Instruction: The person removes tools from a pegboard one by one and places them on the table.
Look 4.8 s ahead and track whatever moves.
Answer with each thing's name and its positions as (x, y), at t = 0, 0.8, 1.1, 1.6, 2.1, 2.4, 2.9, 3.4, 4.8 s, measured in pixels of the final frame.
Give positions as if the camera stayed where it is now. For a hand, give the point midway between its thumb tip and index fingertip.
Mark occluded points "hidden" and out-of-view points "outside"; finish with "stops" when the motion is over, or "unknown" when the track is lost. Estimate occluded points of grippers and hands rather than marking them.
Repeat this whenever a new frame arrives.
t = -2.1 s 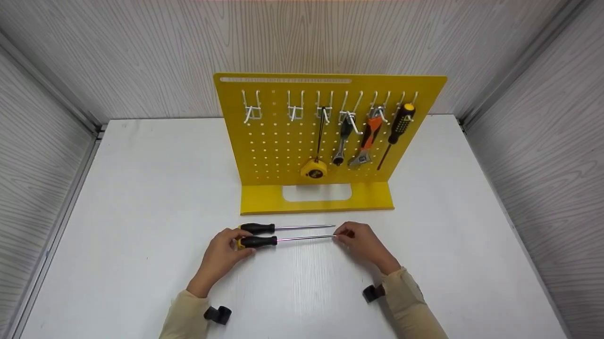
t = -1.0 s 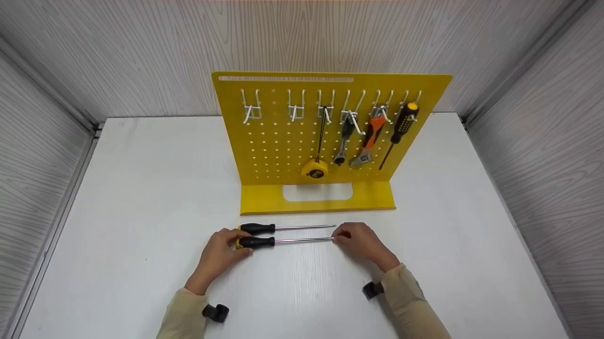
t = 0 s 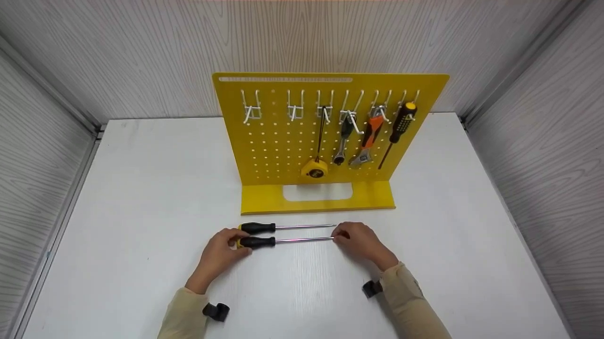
left hand: (245, 239) (241, 239) (236, 238) (234, 227) (241, 216) (245, 207) (267, 192) (290, 174) (311, 140)
right hand: (330, 235) (330, 235) (330, 236) (333, 223) (335, 212) (335, 205) (330, 198) (326, 189) (321, 171)

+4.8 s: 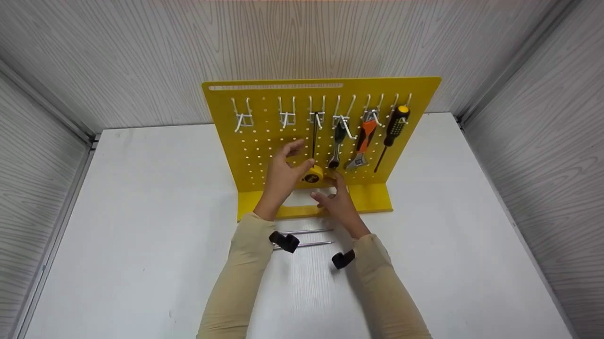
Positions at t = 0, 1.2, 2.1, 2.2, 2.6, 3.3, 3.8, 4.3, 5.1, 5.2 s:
yellow tape measure with black strap: (312, 175) (313, 176) (316, 180) (316, 181) (318, 184) (320, 189) (323, 191) (324, 198) (320, 217) (319, 218)
left hand: (306, 145) (314, 143) (314, 147) (314, 148) (317, 151) (320, 154) (320, 158) (318, 165) (299, 184) (294, 187)
right hand: (316, 176) (312, 173) (317, 176) (317, 177) (321, 180) (323, 183) (326, 186) (327, 192) (323, 211) (322, 213)

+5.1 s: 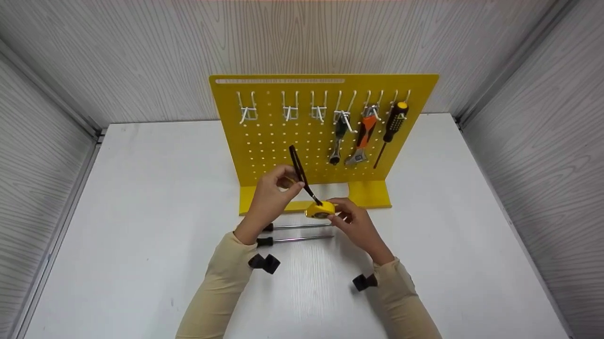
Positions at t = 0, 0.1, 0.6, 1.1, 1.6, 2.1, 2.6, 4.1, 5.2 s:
yellow tape measure with black strap: (320, 210) (320, 211) (316, 218) (316, 222) (318, 228) (318, 233) (317, 239) (320, 246) (320, 252)
left hand: (300, 177) (296, 180) (284, 189) (281, 194) (275, 205) (273, 213) (271, 220) (265, 232) (251, 250)
right hand: (323, 204) (322, 206) (318, 212) (318, 216) (319, 222) (319, 227) (319, 234) (319, 243) (317, 251)

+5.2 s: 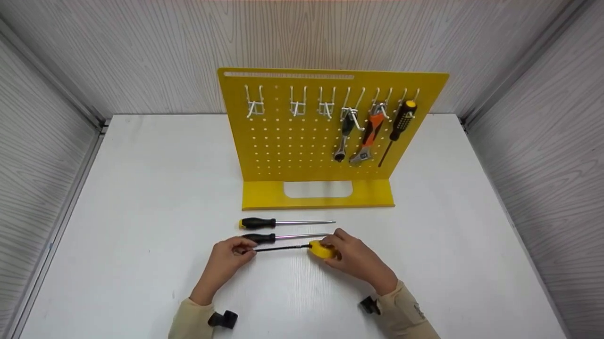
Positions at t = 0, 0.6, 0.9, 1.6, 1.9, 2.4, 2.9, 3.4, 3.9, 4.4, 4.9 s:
left hand: (253, 245) (249, 252) (248, 253) (247, 252) (247, 253) (247, 253) (244, 254) (243, 253) (240, 242) (248, 223) (266, 200)
right hand: (319, 248) (316, 253) (314, 255) (313, 255) (313, 256) (314, 254) (314, 254) (315, 253) (324, 241) (339, 220) (345, 204)

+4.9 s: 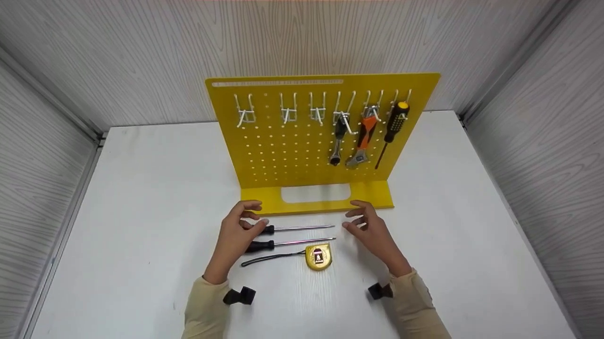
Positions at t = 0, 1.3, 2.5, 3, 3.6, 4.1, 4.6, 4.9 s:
left hand: (262, 208) (307, 172) (324, 127) (330, 125) (334, 125) stops
right hand: (342, 208) (336, 183) (334, 160) (328, 159) (328, 157) (328, 161) (329, 164) (330, 165)

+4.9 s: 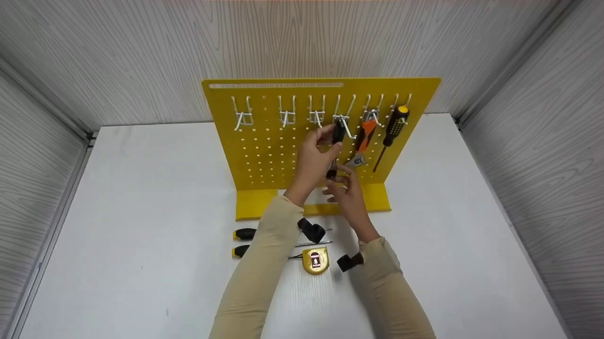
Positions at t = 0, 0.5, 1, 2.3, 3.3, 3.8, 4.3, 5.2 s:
ratchet wrench with dark handle: (336, 144) (336, 146) (335, 146) (338, 155) (342, 163) (345, 166) (346, 170) (350, 174)
left hand: (335, 131) (335, 131) (335, 131) (338, 137) (341, 143) (343, 145) stops
right hand: (328, 169) (326, 172) (323, 173) (325, 181) (330, 183) (332, 187) (335, 194) (342, 200)

